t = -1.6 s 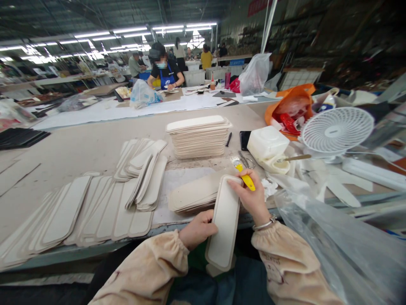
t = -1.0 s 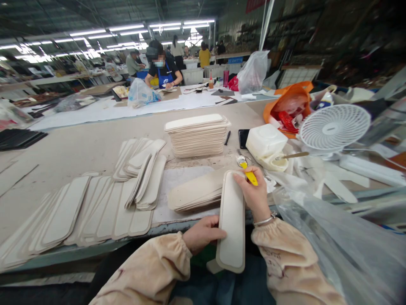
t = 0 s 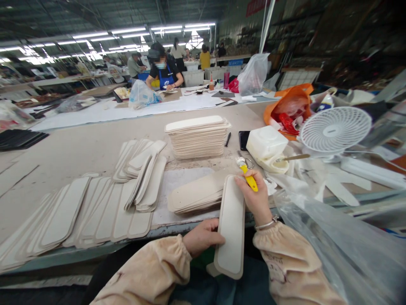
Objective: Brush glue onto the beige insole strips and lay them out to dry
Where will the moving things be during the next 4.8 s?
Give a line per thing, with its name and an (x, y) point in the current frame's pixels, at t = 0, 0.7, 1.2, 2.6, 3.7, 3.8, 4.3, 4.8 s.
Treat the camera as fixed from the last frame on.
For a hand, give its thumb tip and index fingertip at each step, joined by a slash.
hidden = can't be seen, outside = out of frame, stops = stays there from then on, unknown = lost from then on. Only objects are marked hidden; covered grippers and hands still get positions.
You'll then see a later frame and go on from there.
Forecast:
white insole strip with beige border: (230, 226) (232, 226) (232, 222) (235, 218) (234, 223) (234, 225) (236, 216) (236, 220)

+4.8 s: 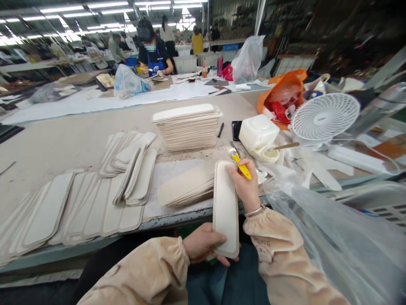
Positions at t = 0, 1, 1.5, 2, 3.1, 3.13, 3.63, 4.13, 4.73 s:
yellow-handled glue brush: (241, 166) (256, 163) (230, 95) (215, 94) (234, 166) (233, 167) (179, 182) (217, 168) (180, 202)
white insole strip with beige border: (226, 209) (214, 200) (182, 110) (181, 109) (179, 112) stops
left hand: (229, 240)/(238, 242) (194, 228)/(198, 219) (147, 116)/(149, 115) (154, 113)/(155, 109) (176, 205)/(173, 175) (175, 204)/(172, 174) (171, 203)/(165, 167) stops
right hand: (229, 168)/(239, 166) (243, 162)/(253, 163) (216, 99)/(227, 100) (206, 98)/(213, 96) (225, 166)/(232, 166) (224, 167)/(231, 167) (175, 177)/(180, 182) (215, 161)/(221, 167) (172, 201)/(177, 202)

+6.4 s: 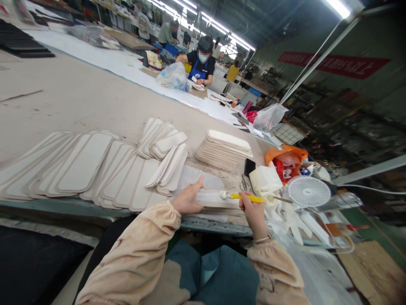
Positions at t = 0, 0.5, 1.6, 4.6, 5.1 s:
yellow-handled glue brush: (242, 197) (261, 200) (230, 202) hidden hidden
left hand: (200, 207)/(204, 176) (200, 206)/(204, 177) (198, 207)/(204, 177) (156, 174)/(158, 177) (156, 175)/(159, 176)
right hand: (242, 193)/(240, 197) (258, 197)/(255, 199) (232, 198)/(229, 202) unknown

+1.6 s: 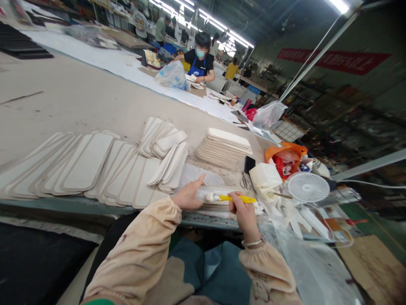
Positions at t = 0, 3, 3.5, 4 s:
yellow-handled glue brush: (231, 198) hidden hidden (255, 244)
left hand: (199, 203)/(205, 174) (158, 173)/(160, 175) stops

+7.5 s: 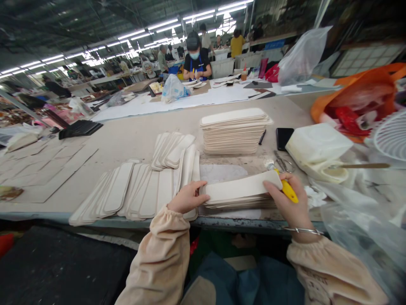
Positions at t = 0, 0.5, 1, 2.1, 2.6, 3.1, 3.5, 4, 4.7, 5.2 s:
yellow-handled glue brush: (285, 186) (295, 182) (290, 184) (285, 182) (300, 184) (303, 185) (307, 185) (315, 186) (291, 185) (301, 186)
white insole strip: (243, 187) (242, 188) (238, 189) (237, 187) (240, 188) (253, 209) (255, 209) (261, 205) (276, 235) hidden
beige insole backing strip: hidden hidden hidden hidden hidden (250, 211) (251, 211) (258, 208) (272, 239) hidden
left hand: (209, 197)/(207, 184) (210, 195)/(207, 183) (209, 194)/(207, 183) (208, 192)/(208, 185) (212, 189)/(210, 185) (217, 192)/(215, 190) (221, 195)/(219, 192) (227, 199)/(226, 197) (223, 202)/(223, 198) (221, 199)/(221, 197)
right hand: (266, 184)/(278, 180) (277, 182)/(287, 179) (276, 184)/(282, 180) (272, 187)/(277, 180) (284, 185)/(293, 181) (285, 184)/(296, 182) (288, 184)/(300, 182) (299, 182)/(312, 182) (279, 187)/(287, 185) (287, 186)/(300, 185)

